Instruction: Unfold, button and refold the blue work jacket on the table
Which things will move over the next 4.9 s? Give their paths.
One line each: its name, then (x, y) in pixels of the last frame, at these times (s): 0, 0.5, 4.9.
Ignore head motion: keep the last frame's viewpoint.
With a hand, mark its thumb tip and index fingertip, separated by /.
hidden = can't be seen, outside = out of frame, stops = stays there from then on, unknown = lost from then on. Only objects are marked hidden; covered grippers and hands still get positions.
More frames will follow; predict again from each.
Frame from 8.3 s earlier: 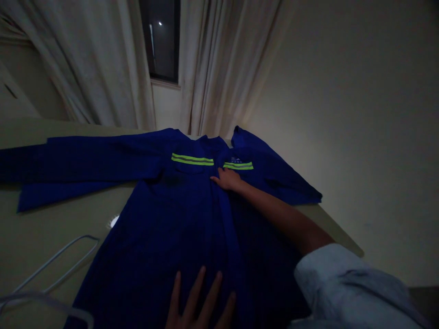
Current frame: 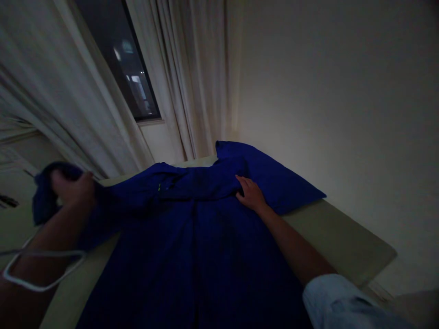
blue work jacket: (195, 247) (200, 242) (215, 257)
right hand: (238, 191)/(236, 176) (234, 187)/(239, 172) (301, 247)/(301, 239)

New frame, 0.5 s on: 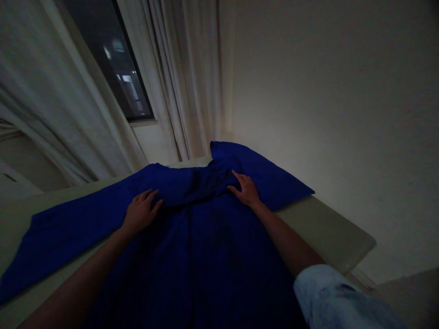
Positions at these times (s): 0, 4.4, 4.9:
blue work jacket: (195, 242) (211, 256) (238, 250)
right hand: (228, 186)/(233, 171) (290, 240)/(291, 233) (299, 195)/(295, 177)

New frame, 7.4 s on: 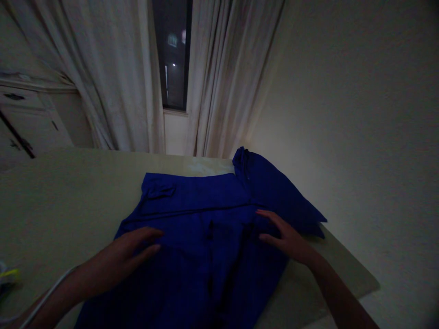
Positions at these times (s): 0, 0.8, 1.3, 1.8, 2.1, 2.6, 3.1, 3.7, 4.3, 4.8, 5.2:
blue work jacket: (199, 251) (185, 250) (173, 260) (187, 252) (184, 252) (159, 252) (176, 248) (180, 241) (190, 230) (194, 228) (194, 228)
left hand: (160, 238)/(164, 227) (163, 207)/(161, 195) (187, 209)/(187, 186) (183, 221)/(187, 208) (180, 220)/(187, 207) (181, 225)/(190, 219) (176, 212)/(180, 202) (177, 213)/(181, 206) (176, 211)/(176, 196) (176, 204)/(175, 190) unknown
right hand: (260, 238)/(256, 216) (278, 242)/(275, 241) (209, 184)/(207, 179) unknown

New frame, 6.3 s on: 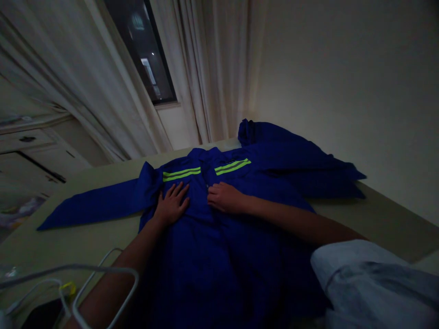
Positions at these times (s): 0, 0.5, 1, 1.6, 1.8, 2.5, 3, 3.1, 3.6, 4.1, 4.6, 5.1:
blue work jacket: (219, 233) (224, 240) (228, 241) (220, 247) (217, 247) (214, 230) (218, 219) (219, 219) (224, 213) (216, 216) (216, 216) (222, 221)
left hand: (188, 198)/(189, 185) (193, 195)/(186, 183) (226, 264)/(223, 256) outside/(255, 323) outside unknown
right hand: (208, 204)/(211, 202) (251, 328)/outside outside/(264, 304) (257, 324)/(254, 302) (258, 320)/(262, 308) (207, 169)/(206, 170) (208, 169)/(210, 167) (206, 174)/(209, 171) (210, 173)/(210, 170) (210, 157)/(209, 152) (209, 147)/(209, 145) (283, 153)/(287, 150)

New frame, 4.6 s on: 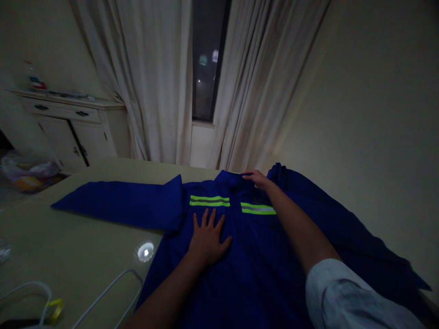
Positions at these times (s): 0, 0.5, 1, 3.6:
blue work jacket: (233, 265) (241, 276) (245, 290) (244, 298)
left hand: (233, 237)/(225, 216) (227, 234)/(223, 217) (230, 247)/(241, 242) (198, 224)/(190, 211)
right hand: (242, 180)/(241, 177) (327, 218)/(329, 216) (366, 245)/(389, 254) (301, 238)/(289, 227)

